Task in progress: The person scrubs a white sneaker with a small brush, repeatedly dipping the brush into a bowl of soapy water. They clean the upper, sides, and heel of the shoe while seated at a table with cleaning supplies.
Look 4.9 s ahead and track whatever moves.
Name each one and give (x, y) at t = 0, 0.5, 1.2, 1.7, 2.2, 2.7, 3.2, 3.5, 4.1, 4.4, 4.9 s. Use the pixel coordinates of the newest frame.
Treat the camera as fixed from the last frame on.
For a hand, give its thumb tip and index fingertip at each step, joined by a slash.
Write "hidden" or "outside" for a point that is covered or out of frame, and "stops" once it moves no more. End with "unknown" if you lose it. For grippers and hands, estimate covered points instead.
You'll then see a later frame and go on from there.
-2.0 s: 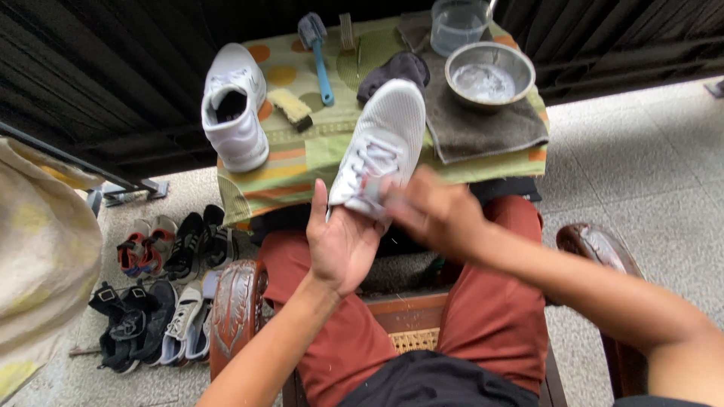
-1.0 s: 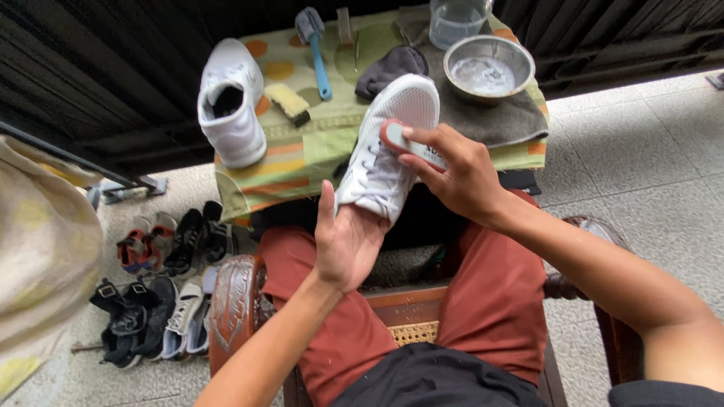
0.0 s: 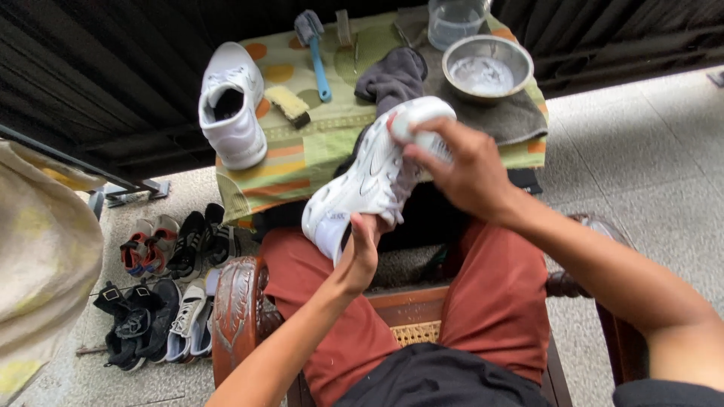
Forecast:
white sneaker: (371, 175) (370, 164) (381, 150) (370, 137) (383, 144) (398, 152) (431, 163) (406, 165) (359, 149) (357, 143) (358, 153)
small red and white scrub brush: (421, 138) (419, 136) (420, 145) (391, 200) (388, 191) (490, 84) (510, 60) (461, 41) (479, 65) (565, 4) (399, 157)
left hand: (348, 201)/(402, 172) (326, 205)/(402, 168) (288, 188)/(382, 152) (265, 182)/(363, 150) (290, 192)/(376, 180) (304, 183)/(388, 162) (363, 191)/(377, 202) (361, 212)/(386, 206) (331, 186)/(356, 175) (326, 182)/(349, 168) (342, 180)/(362, 174)
right hand: (396, 171)/(400, 145) (395, 168)/(400, 145) (405, 163)/(409, 141) (386, 204)/(389, 186) (381, 210)/(378, 186) (466, 113)/(474, 72) (484, 90)/(462, 86) (471, 20)/(466, 70) (472, 71)/(491, 58) (534, 4)/(555, 7) (391, 174)/(378, 145)

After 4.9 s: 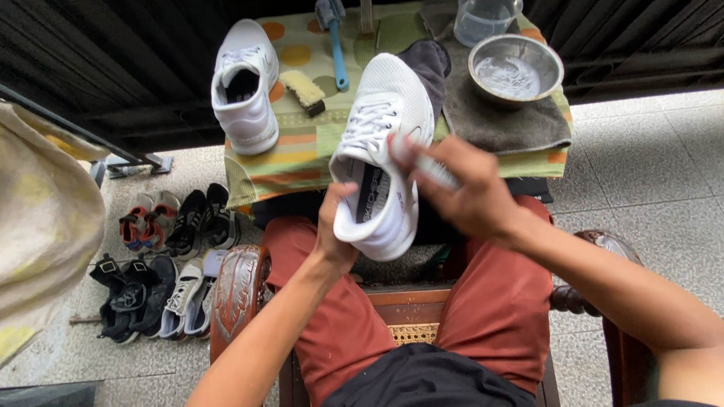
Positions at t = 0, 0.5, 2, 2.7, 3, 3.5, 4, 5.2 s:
white sneaker: (379, 155) (387, 159) (368, 153) (378, 148) (376, 154) (388, 136) stops
small red and white scrub brush: (424, 164) (405, 187) (406, 201) (422, 173) (420, 180) (439, 137) (435, 148) (414, 208)
left hand: (360, 182)/(381, 176) (365, 174)/(387, 168) (344, 175)/(362, 158) (348, 177)/(370, 166) (344, 174)/(370, 167) (363, 145)/(388, 134) (369, 136)/(384, 137) (357, 161)/(383, 151)
right hand: (414, 181)/(403, 150) (411, 201)/(394, 178) (405, 212)/(392, 183) (416, 188)/(410, 160) (414, 190)/(405, 161) (422, 168)/(418, 135) (419, 183)/(415, 162) (414, 212)/(401, 184)

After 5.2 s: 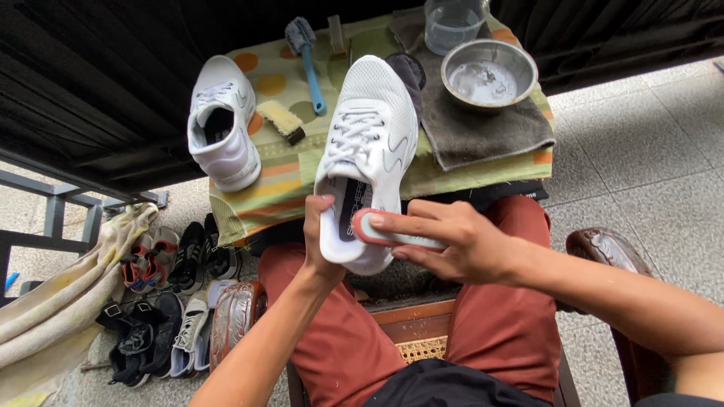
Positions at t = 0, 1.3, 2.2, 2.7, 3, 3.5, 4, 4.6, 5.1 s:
white sneaker: (364, 161) (360, 153) (313, 139) (368, 144) (356, 143) (366, 149) (358, 150) (355, 142) (360, 136)
small red and white scrub brush: (396, 231) (499, 58) (502, 43) (404, 181) (391, 206) (395, 203) (400, 196) (411, 177) (396, 196)
left hand: (333, 188)/(360, 173) (334, 193)/(359, 173) (266, 182)/(354, 149) (345, 176)/(341, 144) (335, 168)/(328, 138) (340, 171)/(334, 144) (331, 166)/(330, 140) (330, 166)/(329, 137) (326, 168)/(325, 135)
right hand: (396, 235)/(379, 208) (484, 74)/(503, 43) (487, 60)/(509, 35) (400, 195)/(387, 167) (396, 207)/(376, 180) (394, 207)/(380, 177) (396, 203)/(383, 174) (401, 197)/(386, 166) (387, 220)/(367, 195)

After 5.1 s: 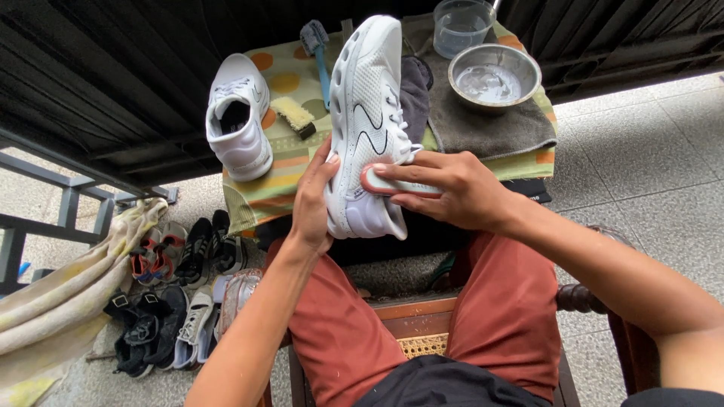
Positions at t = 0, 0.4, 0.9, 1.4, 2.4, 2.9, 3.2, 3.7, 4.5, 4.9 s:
white sneaker: (368, 129) (352, 122) (362, 126) (364, 137) (287, 166) (295, 164) (297, 166) (287, 159) (299, 159) (283, 155)
small red and white scrub brush: (400, 183) (405, 219) (416, 161) (417, 165) (437, 136) (434, 138) (432, 142) (425, 155) (414, 186) (413, 169)
left hand: (335, 157)/(334, 127) (326, 155)/(324, 125) (339, 157)/(339, 129) (339, 157)/(337, 132) (374, 185)/(337, 146) (372, 186)/(335, 148) (369, 184)/(332, 145) (363, 179)/(322, 141) (315, 164)/(335, 142) (326, 159)/(313, 150)
right hand: (392, 206)/(374, 181) (395, 224)/(377, 201) (408, 176)/(400, 139) (406, 175)/(397, 141) (416, 155)/(423, 105) (412, 156)/(416, 112) (421, 137)/(423, 96) (411, 160)/(414, 118) (398, 194)/(399, 147) (396, 179)/(391, 140)

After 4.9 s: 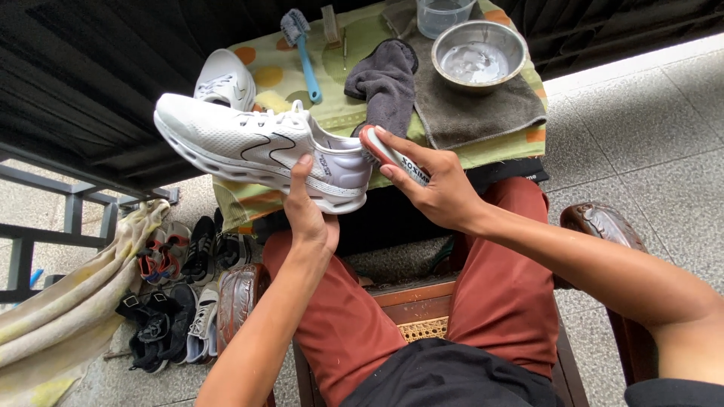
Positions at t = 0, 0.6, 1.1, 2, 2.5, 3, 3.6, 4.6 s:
white sneaker: (266, 150) (294, 129) (328, 130) (320, 121) (322, 122) (329, 123) (330, 124) (332, 130)
small red and white scrub brush: (395, 157) (391, 183) (387, 170) (390, 178) (391, 186) (400, 178) (406, 215) (394, 166)
left hand: (308, 151)/(298, 143) (298, 154)/(318, 136) (318, 154)/(335, 129) (303, 149)/(309, 117) (311, 152)/(313, 119) (313, 154)/(315, 123) (318, 153)/(321, 121) (316, 155)/(334, 129)
right hand: (378, 168)/(370, 128) (380, 192)/(370, 150) (385, 190)/(367, 163) (382, 213)/(352, 182) (390, 225)/(355, 189) (399, 222)/(366, 190) (402, 230)/(361, 197) (387, 201)/(363, 157)

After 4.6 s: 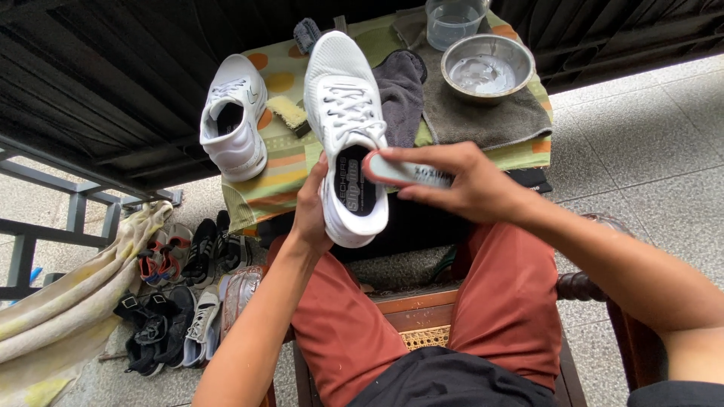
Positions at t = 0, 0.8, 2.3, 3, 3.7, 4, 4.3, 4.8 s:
white sneaker: (345, 136) (349, 131) (345, 131) (345, 133) (385, 153) (390, 155) (362, 143) (354, 149)
small red and white scrub brush: (407, 171) (394, 194) (400, 174) (431, 118) (427, 132) (486, 59) (517, 27) (487, 65)
left hand: (329, 159)/(347, 135) (352, 157)/(349, 145) (346, 145)/(356, 146) (354, 150)/(352, 144) (388, 189)/(376, 152) (387, 187)/(380, 159) (362, 175)/(370, 155) (338, 154)/(368, 140)
right hand: (400, 205)/(377, 161) (393, 214)/(372, 178) (394, 187)/(384, 148) (421, 140)/(418, 99) (417, 164)/(406, 134) (467, 81)/(482, 34) (503, 52)/(525, 32) (487, 75)/(501, 59)

